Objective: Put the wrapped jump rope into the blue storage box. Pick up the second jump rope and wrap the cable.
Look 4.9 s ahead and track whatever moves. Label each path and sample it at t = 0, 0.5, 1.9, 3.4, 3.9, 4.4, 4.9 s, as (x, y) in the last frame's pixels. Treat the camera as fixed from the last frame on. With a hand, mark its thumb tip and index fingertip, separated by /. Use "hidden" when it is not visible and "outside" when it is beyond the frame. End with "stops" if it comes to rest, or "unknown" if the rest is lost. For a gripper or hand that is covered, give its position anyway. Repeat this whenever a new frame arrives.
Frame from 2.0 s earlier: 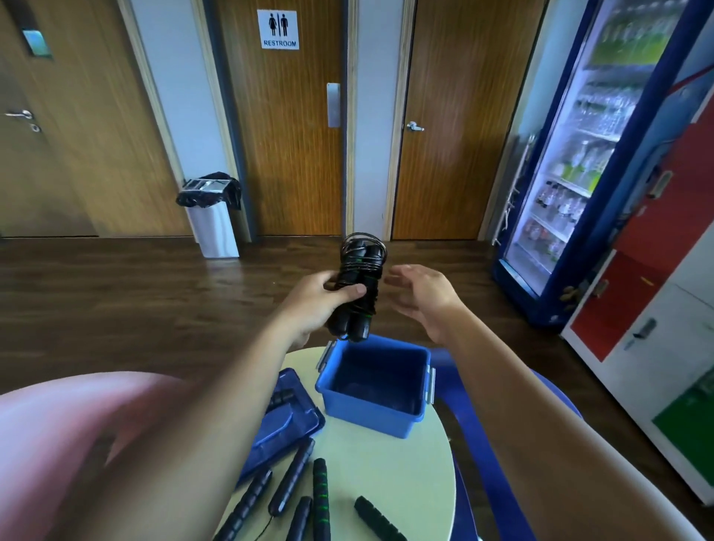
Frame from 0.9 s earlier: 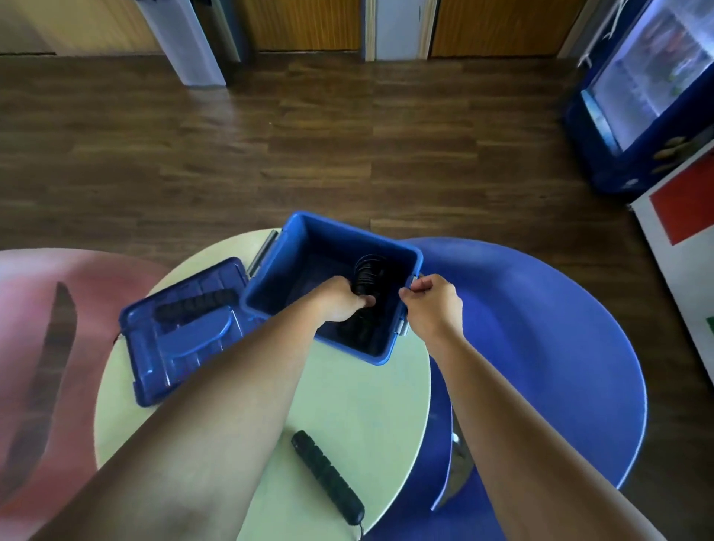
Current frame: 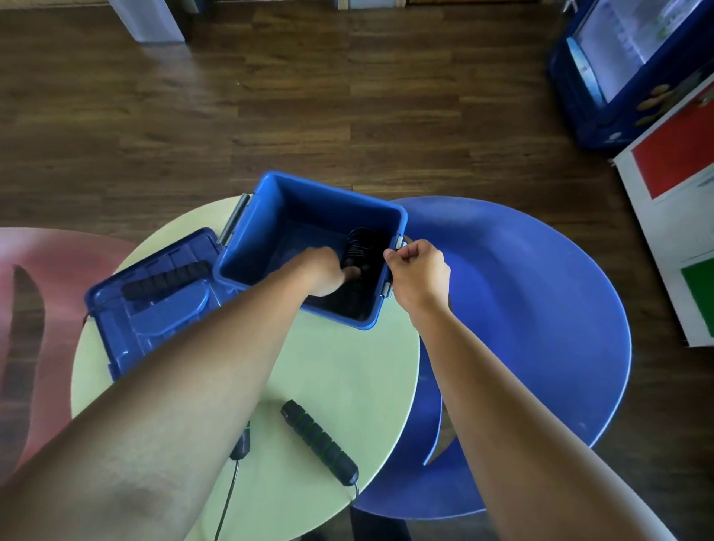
black and green jump rope: (319, 443) (319, 443) (278, 435) hidden hidden hidden hidden
left hand: (359, 268)/(331, 273) (266, 284)/(278, 282) (263, 459)/(249, 457) unknown
right hand: (391, 248)/(398, 261) (330, 290)/(337, 312) (299, 470)/(316, 457) unknown

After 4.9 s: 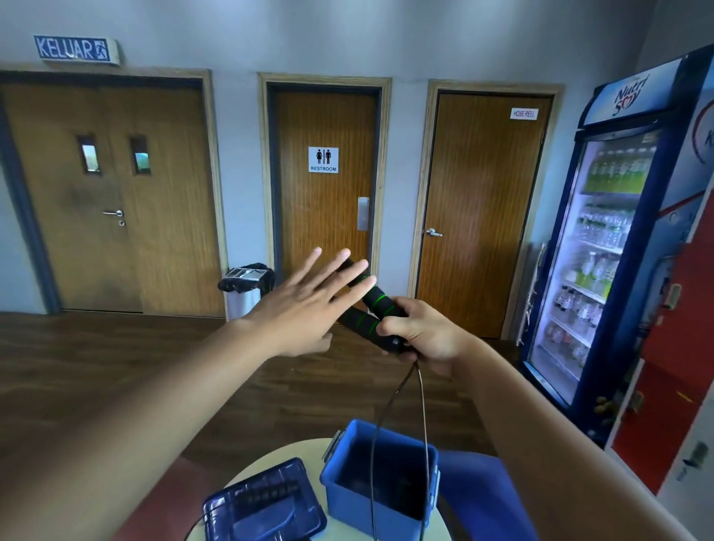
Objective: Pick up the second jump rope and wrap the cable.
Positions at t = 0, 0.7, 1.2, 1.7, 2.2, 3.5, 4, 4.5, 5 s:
black and green jump rope: (373, 312) (341, 265) (341, 227) (350, 246) (384, 307) (423, 303) (398, 222) (391, 310) (416, 291)
left hand: (331, 326)/(371, 271) (332, 280)/(323, 263) (361, 246)/(364, 242) (362, 263)/(337, 236) (386, 281)/(377, 321) (399, 289)/(397, 287) (380, 208)/(371, 224) (391, 305)/(375, 287) (393, 253)/(392, 281)
right hand: (373, 331)/(369, 316) (395, 292)/(383, 291) (379, 298)/(365, 310) (383, 341)/(384, 349) (426, 298)/(420, 312) (434, 268)/(432, 280) (408, 283)/(396, 285) (411, 287)/(413, 302) (428, 285)/(432, 305)

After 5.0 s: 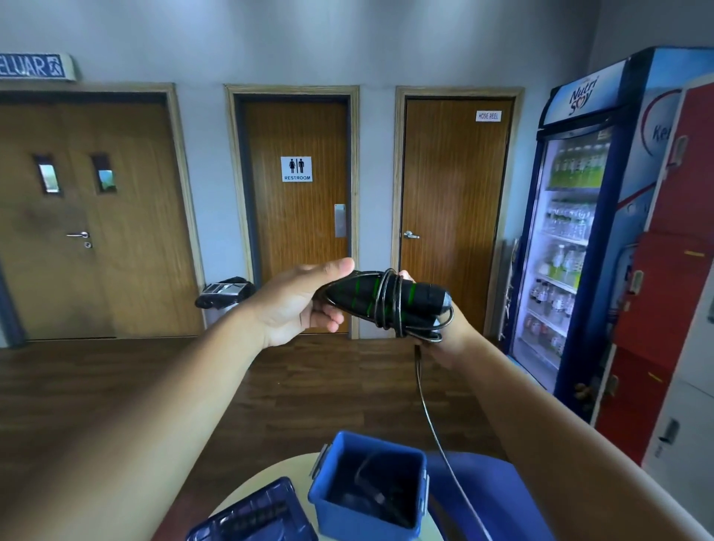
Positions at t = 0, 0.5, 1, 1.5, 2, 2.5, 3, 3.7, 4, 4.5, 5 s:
black and green jump rope: (385, 300) (352, 259) (353, 294) (362, 349) (351, 249) (328, 296) (363, 341) (365, 287) (348, 305) (366, 341) (390, 330)
left hand: (356, 266)/(360, 293) (324, 236)/(323, 261) (352, 278)/(334, 278) (346, 297)/(349, 330) (310, 237)/(333, 260) (328, 284)/(303, 282) (344, 291)/(343, 330) (355, 272)/(352, 282) (347, 300)/(336, 295) (355, 319)/(353, 320) (361, 311)/(361, 282)
right hand: (398, 293)/(402, 312) (368, 320)/(353, 342) (364, 328)/(363, 332) (365, 314)/(400, 325) (362, 307)/(354, 332) (360, 308)/(365, 315) (375, 285)/(383, 301) (361, 339)/(357, 350) (372, 338)/(367, 328) (380, 308)/(393, 313) (389, 295)/(382, 322)

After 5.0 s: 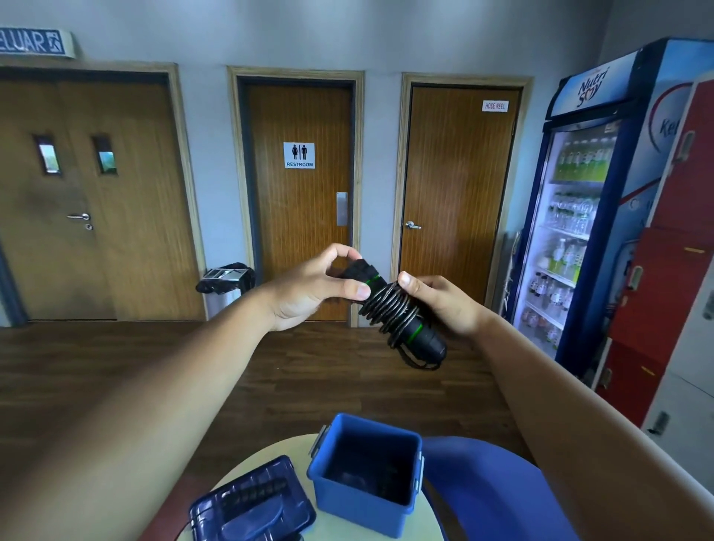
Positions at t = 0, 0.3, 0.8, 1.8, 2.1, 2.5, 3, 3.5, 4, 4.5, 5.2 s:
black and green jump rope: (393, 312) (382, 313) (387, 319) (333, 293) (336, 297) (340, 294) (341, 307) (338, 297) (341, 297) stops
left hand: (366, 293)/(366, 265) (375, 279)/(384, 261) (370, 280)/(381, 279) (350, 287)/(339, 264) (346, 290)/(341, 274) (354, 287)/(347, 273) (349, 295)/(346, 282) (338, 284)/(343, 277) (347, 271)/(358, 260) (344, 259)/(356, 248) (347, 257)/(339, 246)
right hand: (393, 279)/(384, 306) (388, 270)/(384, 299) (393, 278)/(400, 311) (379, 268)/(373, 273) (377, 272)/(381, 272) (384, 255)/(378, 263) (379, 271)/(378, 290) (373, 272)/(361, 285) (377, 264)/(365, 275) (375, 257)/(363, 274) (373, 257)/(381, 273)

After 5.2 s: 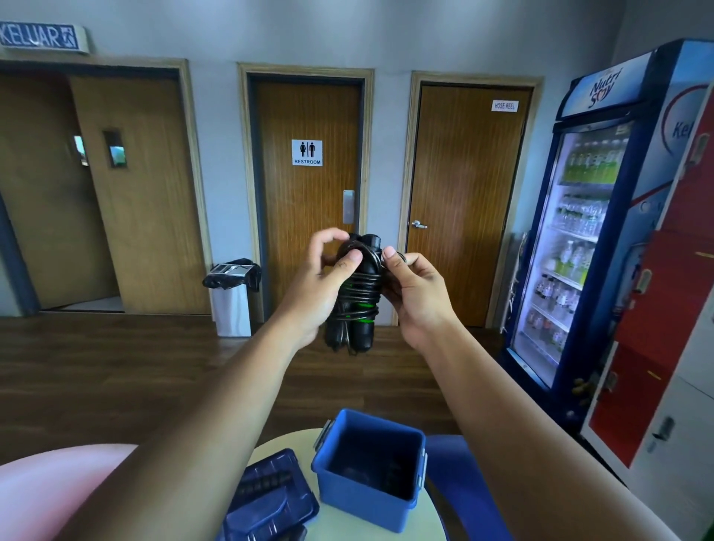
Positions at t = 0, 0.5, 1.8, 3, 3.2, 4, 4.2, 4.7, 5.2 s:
black and green jump rope: (357, 292) (351, 294) (364, 291) (357, 290) (357, 288) (360, 296) (367, 303) (353, 320) (334, 327)
left hand: (359, 252)/(351, 241) (363, 260)/(356, 248) (367, 247)/(363, 241) (376, 244)/(364, 251) (374, 245)/(363, 250) (369, 253)/(362, 255) (375, 254)/(371, 261) (365, 260)/(364, 270) (350, 256)/(355, 283)
right hand: (384, 252)/(391, 268) (378, 250)/(375, 265) (383, 246)/(350, 260) (384, 240)/(360, 247) (387, 235)/(360, 245) (375, 248)/(372, 248) (377, 258)/(373, 258) (365, 291)/(361, 293) (349, 294)/(337, 299)

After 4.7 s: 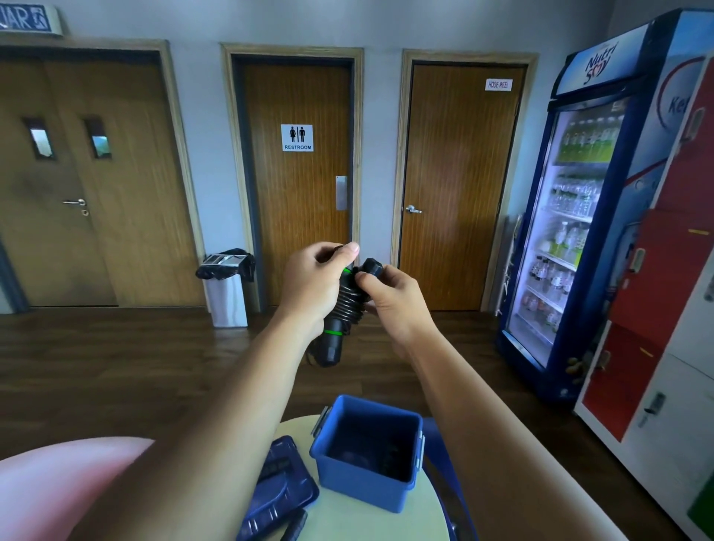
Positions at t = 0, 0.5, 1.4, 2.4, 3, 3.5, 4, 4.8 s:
black and green jump rope: (345, 306) (325, 313) (315, 317) (315, 311) (313, 319) (305, 332) (300, 338) (356, 354)
left hand: (355, 243)/(355, 253) (339, 239)/(346, 267) (316, 295)/(328, 282) (292, 280)/(297, 295) (279, 280)/(276, 298) (271, 294)/(262, 324) (268, 301)/(279, 327) (352, 328)/(348, 335)
right hand: (356, 275)/(353, 278) (340, 279)/(328, 284) (348, 276)/(327, 286) (359, 269)/(351, 279) (353, 290)/(338, 298) (345, 309)/(333, 324) (348, 306)/(327, 334) (395, 320)/(384, 343)

